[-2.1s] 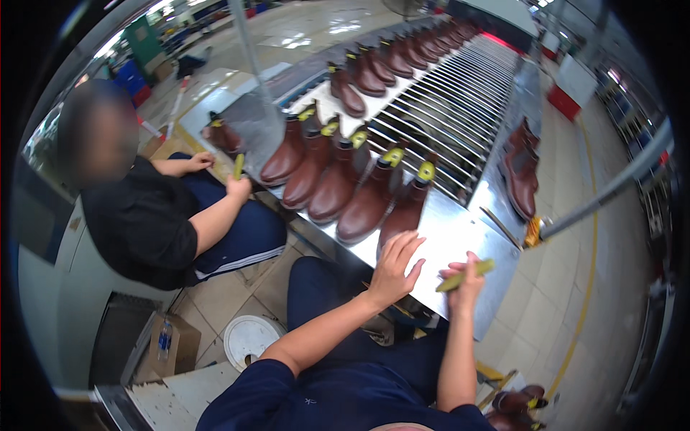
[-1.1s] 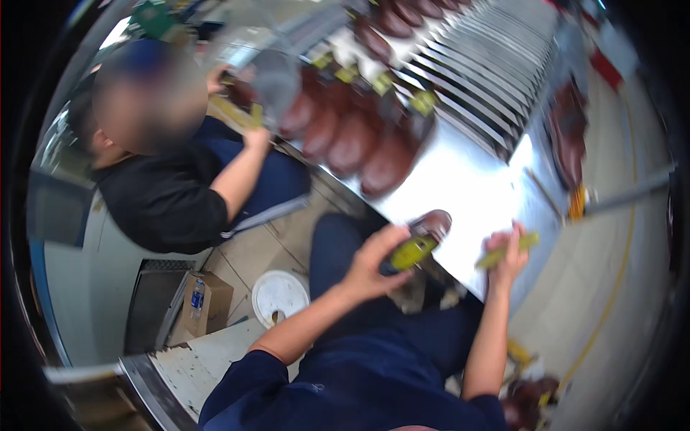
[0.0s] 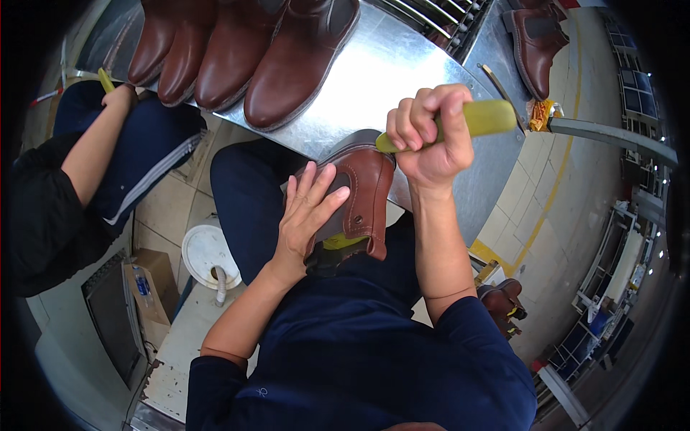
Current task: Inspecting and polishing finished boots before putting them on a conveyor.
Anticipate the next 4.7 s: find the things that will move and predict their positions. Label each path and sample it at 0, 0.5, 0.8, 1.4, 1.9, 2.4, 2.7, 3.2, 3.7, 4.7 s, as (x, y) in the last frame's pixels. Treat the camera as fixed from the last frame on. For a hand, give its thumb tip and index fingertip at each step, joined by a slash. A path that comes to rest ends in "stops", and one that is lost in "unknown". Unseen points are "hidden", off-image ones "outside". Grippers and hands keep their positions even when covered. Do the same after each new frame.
yellow-green polishing stick: (447, 125) (458, 157) (459, 175) (471, 131) (463, 210) (492, 228) (511, 241) (502, 217) (509, 175) (507, 81)
brown leather boot: (350, 199) (351, 198) (338, 187) (370, 187) (358, 183) (451, 190) (418, 202) (414, 197) (405, 198) (406, 170)
left hand: (354, 235)/(346, 188) (350, 235)/(341, 191) (339, 206)/(325, 170) (367, 176)/(363, 157) (351, 151)/(346, 140) (429, 219)/(445, 169) (385, 232)/(429, 219) (383, 227)/(423, 209) (378, 236)/(421, 222) (424, 216)/(447, 197)
right hand: (464, 98)/(431, 107) (486, 133)/(456, 131) (469, 146)/(451, 143) (472, 102)/(454, 97) (450, 180)/(429, 169) (499, 201)/(491, 185) (525, 222)/(513, 215) (521, 196)/(507, 193) (510, 144)/(494, 141) (491, 59)/(480, 51)

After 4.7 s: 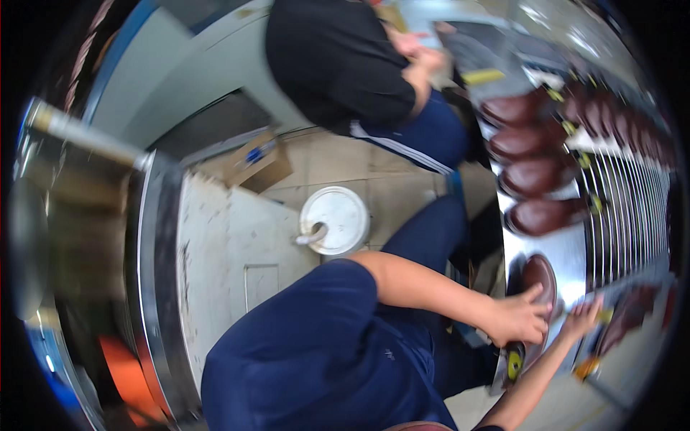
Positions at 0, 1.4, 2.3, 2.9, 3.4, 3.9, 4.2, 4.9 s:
yellow-green polishing stick: (595, 317) (584, 321) (575, 313) (571, 322) (560, 272) (553, 242) (533, 214) (558, 265)
brown leather boot: (532, 307) (124, 242) hidden hidden hidden hidden hidden hidden
brown leather boot: (550, 214) (550, 214) (561, 204) (496, 248) (470, 251) (464, 260) (464, 267) (486, 263)
left hand: (508, 342)/(530, 340) (90, 232)/(86, 260) (569, 212)/(568, 175) (494, 265)/(506, 228) (463, 268)/(488, 235) (458, 265)/(484, 234) (463, 259)/(485, 240) (482, 272)/(497, 236)
right hand: (599, 298)/(598, 290) (584, 298)/(584, 291) (584, 298)/(582, 293) (581, 306)/(580, 304) (558, 260)/(559, 257) (559, 220)/(550, 221) (525, 195)/(520, 202) (564, 250)/(555, 248)

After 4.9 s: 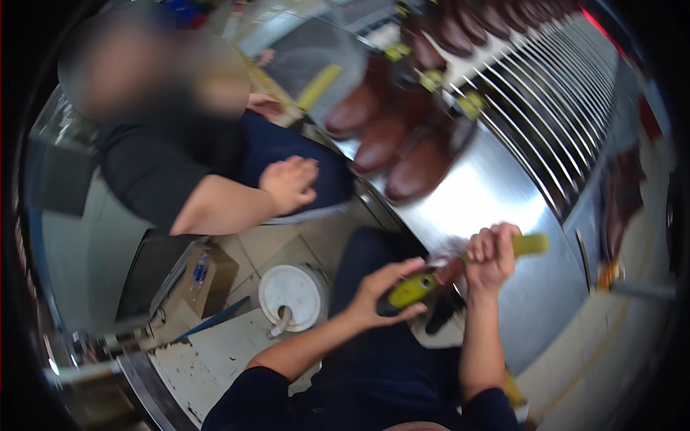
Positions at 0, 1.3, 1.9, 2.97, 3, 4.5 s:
yellow-green polishing stick: (505, 249) (530, 199) (540, 240) (506, 231) (506, 233) (529, 252)
brown leather boot: (426, 286) (439, 254) (437, 266) (400, 268) (399, 268) (405, 275)
left hand: (420, 307)/(416, 263) (454, 247)/(450, 235) (444, 276)/(438, 245) (409, 291)/(412, 246) (409, 291)/(410, 245) (409, 275)/(441, 264)
right hand: (503, 228)/(491, 232) (529, 172)/(518, 175) (547, 213)/(534, 206) (504, 211)/(491, 222) (507, 210)/(492, 222) (521, 239)/(509, 248)

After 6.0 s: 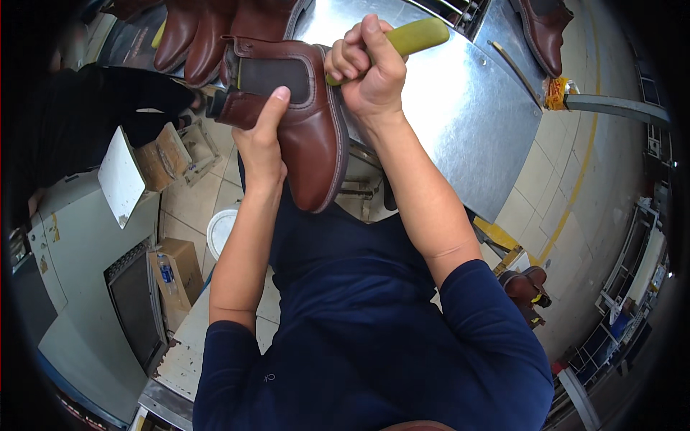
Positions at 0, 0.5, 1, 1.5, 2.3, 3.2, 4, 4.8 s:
yellow-green polishing stick: (388, 50) (418, 119) (512, 147) (486, 100) (508, 55) (477, 53) (489, 69) (469, 65)
brown leather boot: (293, 113) (305, 113) (388, 138) (378, 136) (387, 125) outside hidden hidden
brown leather boot: (264, 19) (264, 19) (264, 19) (264, 19) (264, 19) (264, 19) (264, 19) (268, 63)
left hand: (286, 90)/(273, 76) (305, 90)/(292, 76) (357, 150)/(393, 132) (360, 162)/(392, 140) (414, 155)/(429, 142) outside (158, 417)/(157, 412) (273, 72)/(238, 50)
right hand: (377, 18)/(353, 43) (406, 93)/(391, 98) (524, 120)/(501, 111) (469, 71)/(454, 81) (482, 32)/(484, 25) (475, 27)/(466, 30) (477, 43)/(473, 46) (463, 43)/(460, 46)

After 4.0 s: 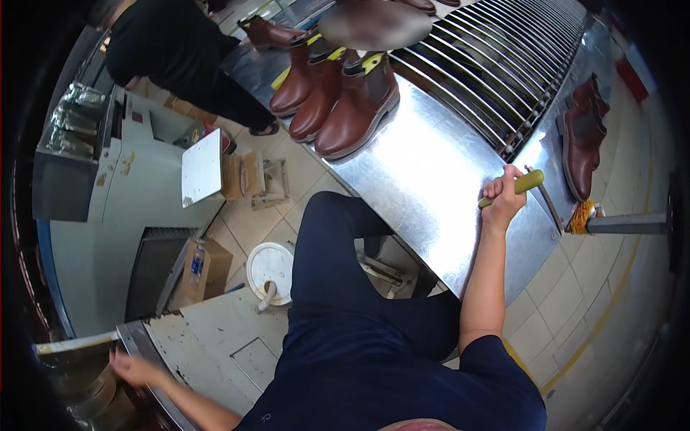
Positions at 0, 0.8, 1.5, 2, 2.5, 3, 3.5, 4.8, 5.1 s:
yellow-green polishing stick: (511, 189) (496, 184) (446, 161) (408, 136) (421, 151) (432, 160) (470, 173) (458, 177) (468, 183)
brown leather boot: (358, 111) (347, 147) (345, 201) (353, 212) (345, 205) (340, 192) (363, 176) (396, 192) (396, 192)
brown leather boot: (318, 99) (318, 99) (318, 99) (318, 99) (318, 99) (318, 99) (318, 99) (334, 107) (379, 128)
brown leather boot: (294, 82) (294, 82) (294, 82) (294, 82) (294, 82) (294, 82) (294, 82) (309, 82) (351, 101)
left hand: (117, 357)/(118, 354) (348, 155)/(329, 126) (347, 226)/(336, 185) (347, 224)/(338, 187) (349, 223)/(338, 183) (345, 209)/(338, 182) (364, 156)/(360, 148) (327, 67)/(313, 63) (372, 86)/(359, 78)
right hand: (505, 165)/(503, 168) (494, 164)/(493, 166) (433, 140)/(425, 140) (406, 115)/(392, 125) (427, 125)/(409, 138) (428, 132)/(418, 146) (454, 154)/(455, 162) (453, 171)/(459, 174) (462, 178)/(465, 173)

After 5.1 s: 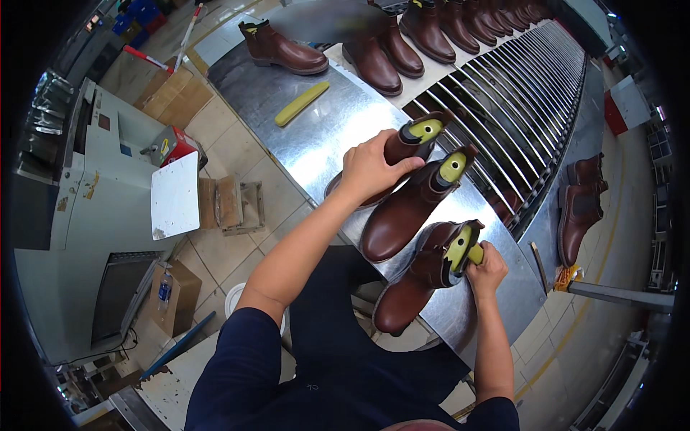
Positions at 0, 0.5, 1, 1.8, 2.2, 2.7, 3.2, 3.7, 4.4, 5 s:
yellow-green polishing stick: (481, 256) (480, 259) (476, 267) (479, 266) (477, 265) (476, 267) (480, 260) (474, 247) (479, 239) (474, 243)
yellow-green polishing stick: (302, 103) (284, 94) (277, 102) stops
brown leather boot: (372, 62) (372, 62) (365, 66) (358, 138) (350, 134) stops
brown leather boot: (400, 50) (400, 50) (400, 50) (400, 50) (389, 45) (363, 39) (331, 96) (318, 95) (315, 102) (315, 102)
left hand: (412, 155)/(392, 136) (287, 105)/(277, 93) (373, 48)/(337, 44) (366, 104)/(372, 108) (395, 40)/(369, 39) (365, 21)/(356, 19) (343, 95)/(330, 76) (327, 96)/(308, 78) outside (414, 299)/(398, 265)

